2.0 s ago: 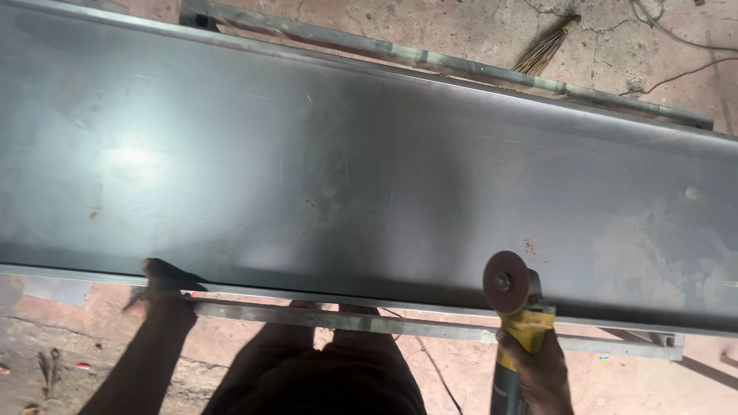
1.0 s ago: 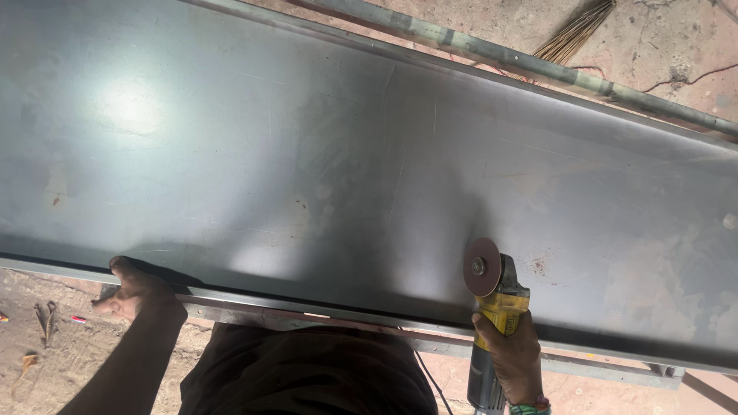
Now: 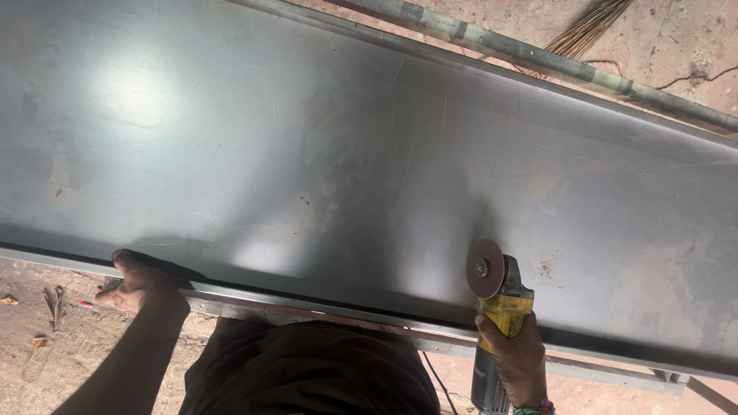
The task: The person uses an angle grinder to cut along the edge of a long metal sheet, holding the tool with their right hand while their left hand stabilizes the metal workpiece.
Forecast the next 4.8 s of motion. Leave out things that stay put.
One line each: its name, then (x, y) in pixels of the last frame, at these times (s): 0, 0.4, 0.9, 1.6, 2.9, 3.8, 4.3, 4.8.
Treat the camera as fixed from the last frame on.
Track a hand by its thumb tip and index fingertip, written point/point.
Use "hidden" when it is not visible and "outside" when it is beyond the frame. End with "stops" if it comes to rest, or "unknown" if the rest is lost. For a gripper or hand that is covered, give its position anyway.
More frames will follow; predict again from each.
left hand: (120, 258)/(112, 290) (140, 274)/(122, 261) (147, 278)/(121, 262) (130, 254)/(113, 280) (121, 253)/(107, 290) (119, 253)/(116, 284) stops

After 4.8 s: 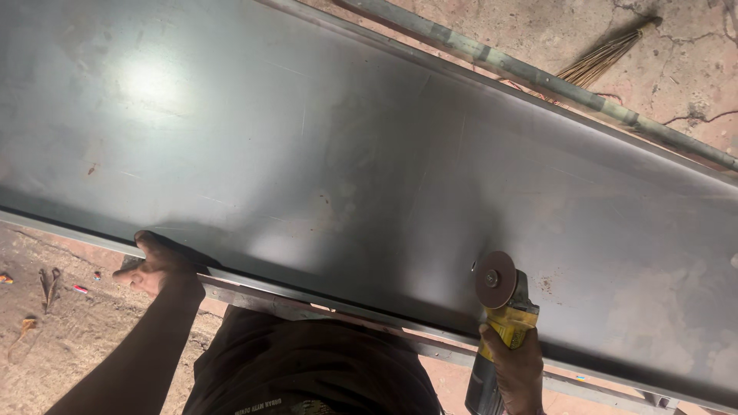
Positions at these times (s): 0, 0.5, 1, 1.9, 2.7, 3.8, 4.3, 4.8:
left hand: (144, 232)/(136, 264) (144, 236)/(126, 267) (145, 235)/(133, 264) (152, 235)/(116, 274) (162, 233)/(114, 263) (179, 245)/(134, 245) (146, 233)/(120, 281) (141, 235)/(119, 278)

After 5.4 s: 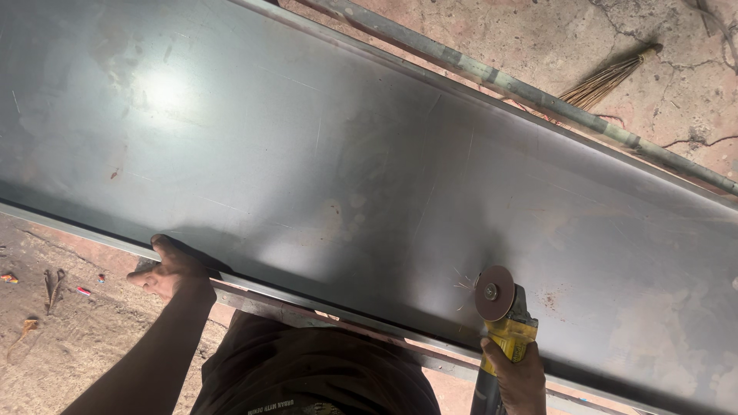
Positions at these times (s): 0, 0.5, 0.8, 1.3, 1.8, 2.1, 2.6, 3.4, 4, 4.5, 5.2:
yellow and black angle grinder: (507, 334) (506, 334) (507, 335) (515, 334) (508, 331) (508, 329) (507, 327) (510, 319) (510, 317) (537, 331) (509, 294)
left hand: (200, 263)/(155, 243) (191, 250)/(146, 250) (170, 237)/(138, 272) (158, 238)/(149, 267) (160, 238)/(147, 268) (163, 238)/(145, 268) (159, 238)/(145, 271) (159, 238)/(146, 271) (161, 235)/(136, 278) (179, 235)/(147, 255) (234, 278)/(208, 291)
right hand: (485, 340)/(505, 333) (485, 340)/(506, 334) (486, 341)/(502, 331) (494, 339)/(513, 331) (486, 337)/(506, 334) (487, 336)/(507, 331) (487, 335)/(510, 334) (490, 326)/(510, 323) (490, 323)/(510, 317) (519, 334)/(532, 321) (489, 319)/(504, 276)

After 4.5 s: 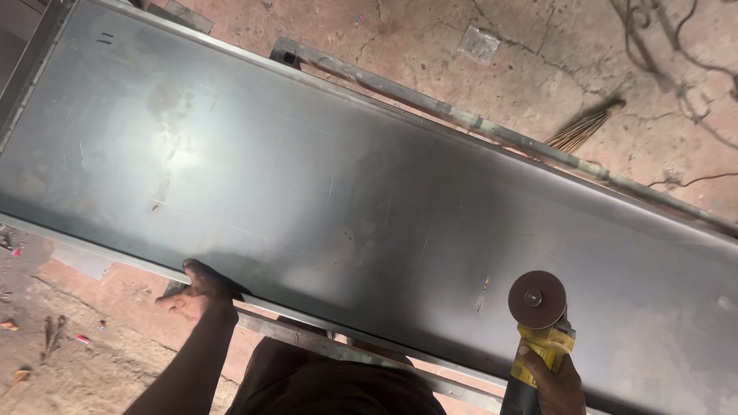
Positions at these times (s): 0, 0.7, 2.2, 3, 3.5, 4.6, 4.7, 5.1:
yellow and black angle grinder: (541, 345) (510, 299) (449, 288) (451, 287) (452, 283) (447, 290) (447, 291) (447, 285)
left hand: (205, 263)/(173, 282) (257, 299)/(228, 317) (275, 311)/(233, 338) stops
right hand: (525, 347)/(536, 337) (494, 323)/(505, 286) (446, 310)/(453, 280) (449, 310)/(454, 279) (451, 306)/(456, 274) (444, 312)/(449, 281) (445, 313)/(450, 284) (443, 308)/(449, 277)

